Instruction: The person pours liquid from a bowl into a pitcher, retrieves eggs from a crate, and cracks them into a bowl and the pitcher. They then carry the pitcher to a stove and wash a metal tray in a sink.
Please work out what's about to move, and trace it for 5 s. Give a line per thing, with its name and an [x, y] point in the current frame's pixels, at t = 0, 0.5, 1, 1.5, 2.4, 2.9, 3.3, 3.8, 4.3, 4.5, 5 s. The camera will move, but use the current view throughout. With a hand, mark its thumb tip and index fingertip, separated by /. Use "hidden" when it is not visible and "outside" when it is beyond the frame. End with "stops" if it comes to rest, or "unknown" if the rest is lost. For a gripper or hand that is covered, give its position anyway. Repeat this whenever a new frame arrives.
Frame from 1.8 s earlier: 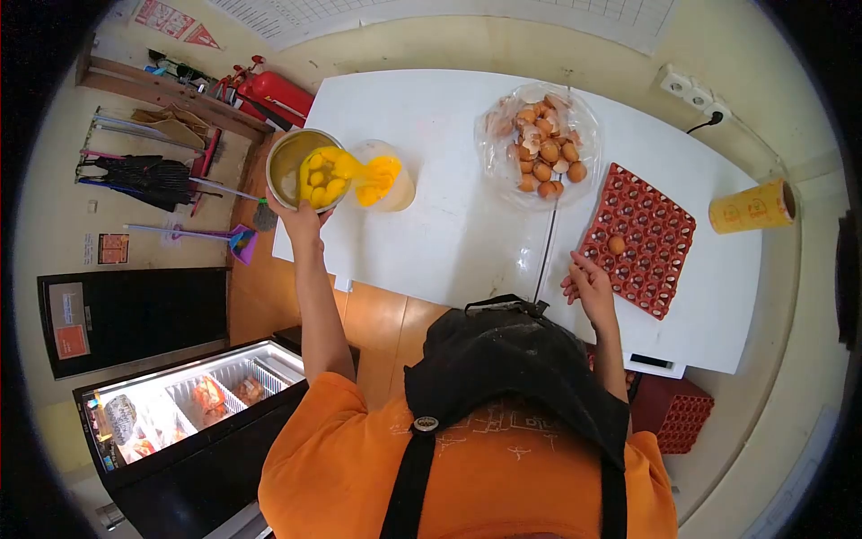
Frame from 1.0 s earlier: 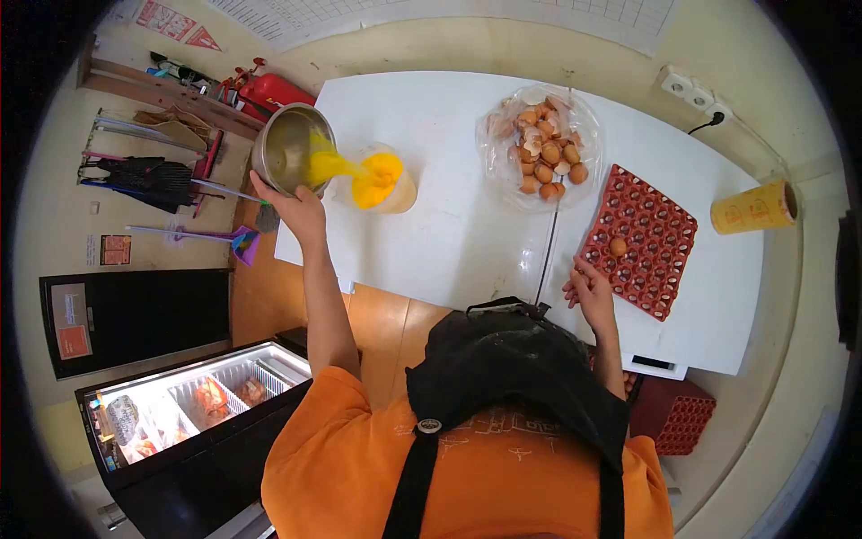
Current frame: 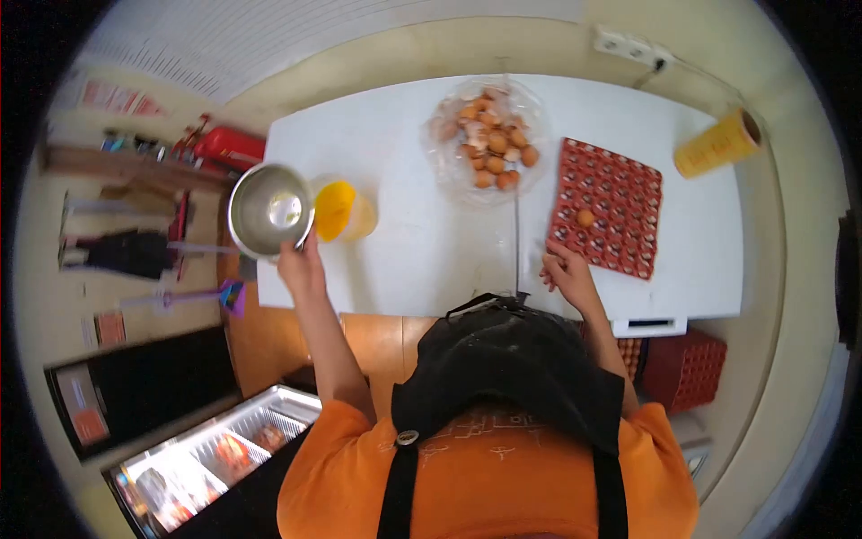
steel mixing bowl: [271, 210] [443, 244] [457, 234] [457, 234] hidden hidden hidden hidden hidden hidden hidden
left hand: [292, 233]/[290, 221] [426, 269]/[431, 262] [425, 259]/[414, 248] [512, 375]/[517, 365] [605, 344]/[608, 336] [611, 350]/[614, 338] [608, 350]/[615, 339] [621, 340]/[622, 340] [594, 368]/[599, 367] [585, 373]/[589, 370] [591, 387]/[584, 389]
right hand: [544, 260]/[546, 245] [598, 313]/[593, 306] [533, 457]/[528, 450] [538, 450]/[536, 447] [583, 390]/[586, 393] [597, 376]/[605, 380] [602, 370]/[607, 376] [611, 393]/[611, 391] [588, 378]/[593, 384] [590, 379]/[595, 384] [587, 402]/[589, 395]

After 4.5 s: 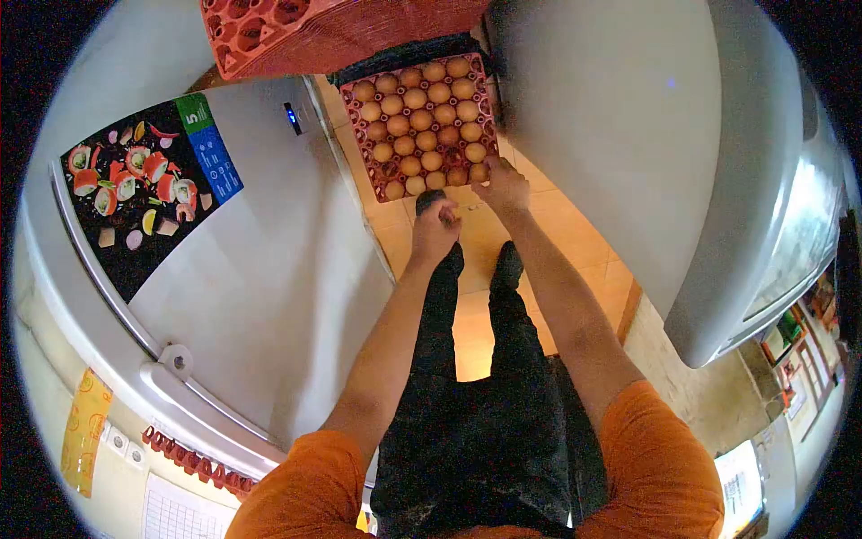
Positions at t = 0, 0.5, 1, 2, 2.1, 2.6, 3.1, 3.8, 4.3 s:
brown egg: hidden [489, 294] [610, 386] [726, 484] [748, 468] [811, 406] [808, 397] [754, 481] outside
brown egg: hidden hidden hidden [716, 493] [725, 484] [770, 450] [799, 421] [748, 488] outside
brown egg: hidden hidden hidden [714, 495] [737, 479] [812, 412] [810, 399] hidden hidden
left hand: [459, 219]/[453, 205] [459, 297]/[474, 294] [587, 500]/[582, 482] [740, 481]/[728, 474] [760, 465]/[747, 460] [817, 405]/[810, 398] [810, 395]/[806, 391] [752, 489]/[755, 474] outside/[651, 537]
right hand: [475, 183]/[489, 162] [497, 313]/[485, 289] [570, 514]/[576, 490] [720, 497]/[727, 485] [728, 491]/[732, 478] [773, 452]/[770, 442] [805, 414]/[803, 406] [756, 481]/[751, 481] outside

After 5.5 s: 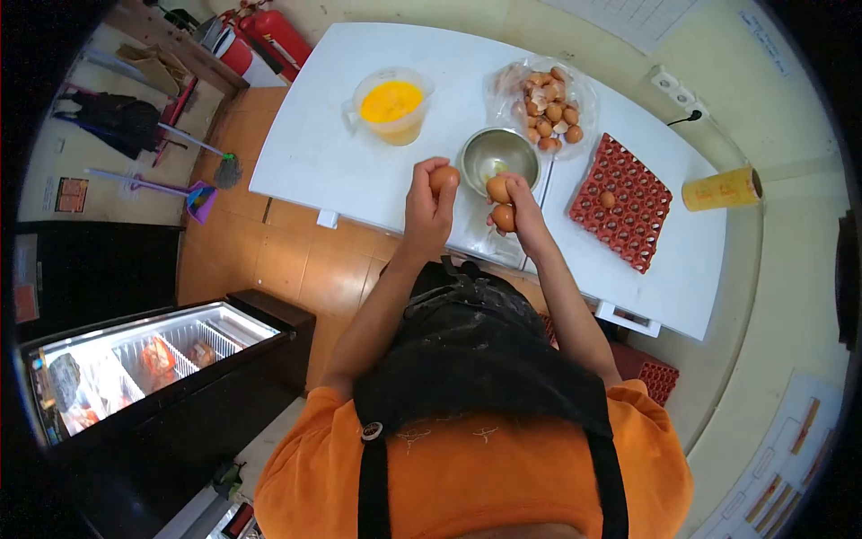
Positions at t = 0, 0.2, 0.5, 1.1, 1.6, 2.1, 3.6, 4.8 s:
brown egg: [500, 189] [506, 161] [508, 138] [509, 136] [502, 140] [503, 145] [379, 68] [531, 79]
brown egg: [504, 217] [505, 193] [505, 176] [504, 176] [499, 179] [503, 184] hidden hidden
brown egg: [443, 179] [485, 158] [487, 140] [476, 145] hidden hidden hidden hidden
left hand: [456, 183]/[450, 172] [493, 158]/[491, 142] [492, 141]/[492, 131] [495, 140]/[494, 136] [496, 151]/[496, 145] [492, 149]/[492, 145] [458, 154]/[457, 153] [465, 139]/[462, 146]
right hand: [513, 177]/[494, 185] [514, 156]/[497, 162] [518, 141]/[502, 145] [518, 146]/[506, 145] [516, 148]/[504, 148] [519, 153]/[501, 153] [384, 81]/[383, 72] [533, 90]/[534, 85]

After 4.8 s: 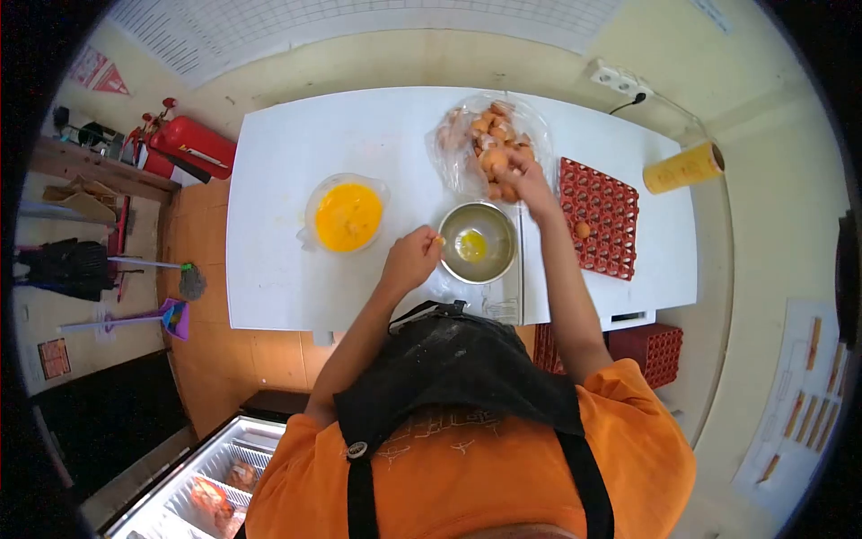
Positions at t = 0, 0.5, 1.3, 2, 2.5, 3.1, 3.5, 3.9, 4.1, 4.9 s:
brown egg: [494, 162] [496, 120] stops
brown egg: hidden hidden hidden [515, 238] [483, 254] [485, 249] [483, 251] [486, 250] [493, 248] [344, 203]
left hand: [440, 242]/[437, 247] [495, 160]/[494, 156] [458, 166]/[462, 167] [469, 205]/[468, 197] [474, 243]/[475, 232] [481, 248]/[475, 241] [480, 249]/[473, 243] [474, 246]/[465, 247] [471, 237]/[467, 243] [463, 262]/[462, 268]
right hand: [494, 165]/[492, 153] [525, 189]/[533, 204] [552, 193]/[571, 192] [522, 219]/[506, 218] [494, 232]/[482, 240] [493, 231]/[488, 241] [492, 235]/[484, 244] [494, 234]/[483, 242] [501, 232]/[489, 238] [335, 186]/[340, 195]

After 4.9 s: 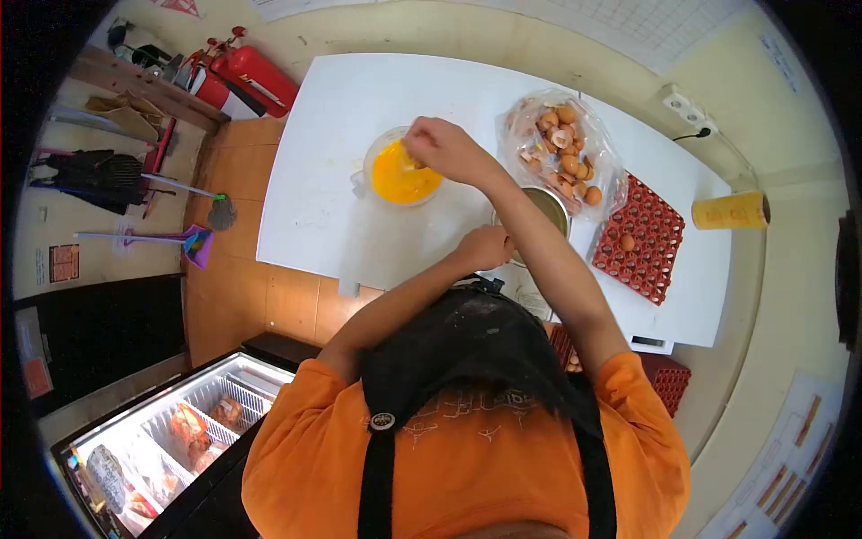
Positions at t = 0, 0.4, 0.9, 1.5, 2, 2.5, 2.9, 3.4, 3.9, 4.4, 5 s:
steel mixing bowl: [533, 222] [533, 222] [533, 222] [533, 222] [533, 222] [533, 222] [533, 222] [533, 222] [516, 229] [500, 236] [500, 236]
brown egg: [415, 151] [399, 122] [557, 147] hidden hidden hidden hidden hidden hidden hidden hidden
brown egg: hidden hidden hidden [517, 188] [476, 221] [449, 228] [449, 225] [458, 224] [456, 220] [454, 203] [390, 159]
left hand: [512, 243]/[509, 248] [508, 236]/[501, 232] [522, 215]/[510, 220] [524, 174]/[525, 175] [471, 209]/[479, 208] [454, 239]/[458, 224] [457, 233]/[461, 221] [467, 235]/[472, 222] [459, 212]/[465, 211] [449, 187]/[454, 197] [380, 142]/[394, 154]
right hand: [411, 132]/[412, 143] [387, 131]/[383, 121] [568, 136]/[558, 137] [675, 240]/[674, 241] [508, 222]/[510, 204] [529, 216]/[526, 212] [525, 216]/[521, 211] [514, 230]/[514, 223] [484, 259]/[487, 238] [461, 205]/[457, 186] [396, 153]/[391, 144]

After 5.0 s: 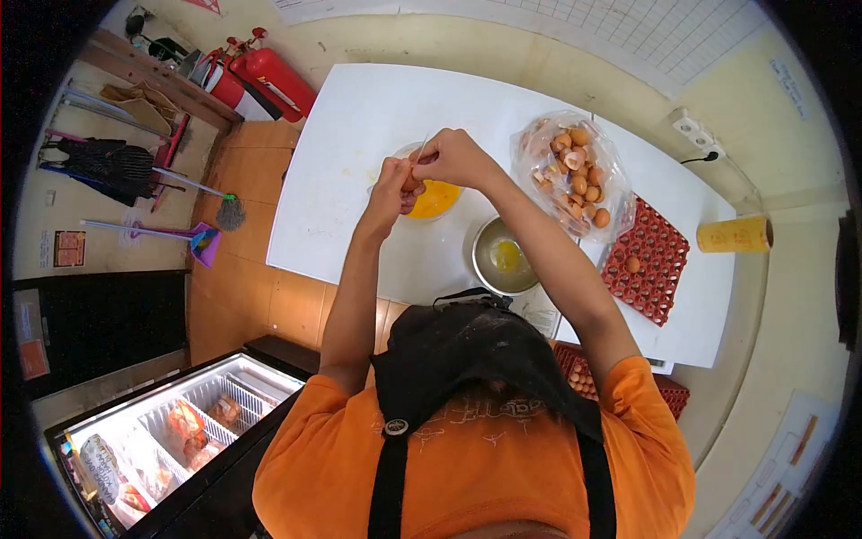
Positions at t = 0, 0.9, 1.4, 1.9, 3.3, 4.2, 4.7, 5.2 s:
brown egg: [409, 175] [403, 163] [389, 159] [533, 153] hidden hidden hidden hidden
brown egg: hidden hidden hidden hidden [589, 375] [603, 390] [588, 398] [533, 297]
brown egg: hidden hidden hidden hidden [584, 407] [597, 404] [591, 404] [537, 294]
left hand: [401, 157]/[414, 170] [413, 171]/[408, 153] [401, 168]/[386, 150] [539, 161]/[514, 134] [570, 379]/[571, 377] [605, 387]/[606, 386] [590, 401]/[594, 387] [541, 302]/[536, 280]
right hand: [416, 169]/[411, 159] [452, 154]/[444, 149] [568, 159]/[569, 150] [617, 186]/[619, 187] [580, 401]/[579, 404] [599, 408]/[599, 403] [598, 396]/[589, 397] [548, 276]/[529, 282]

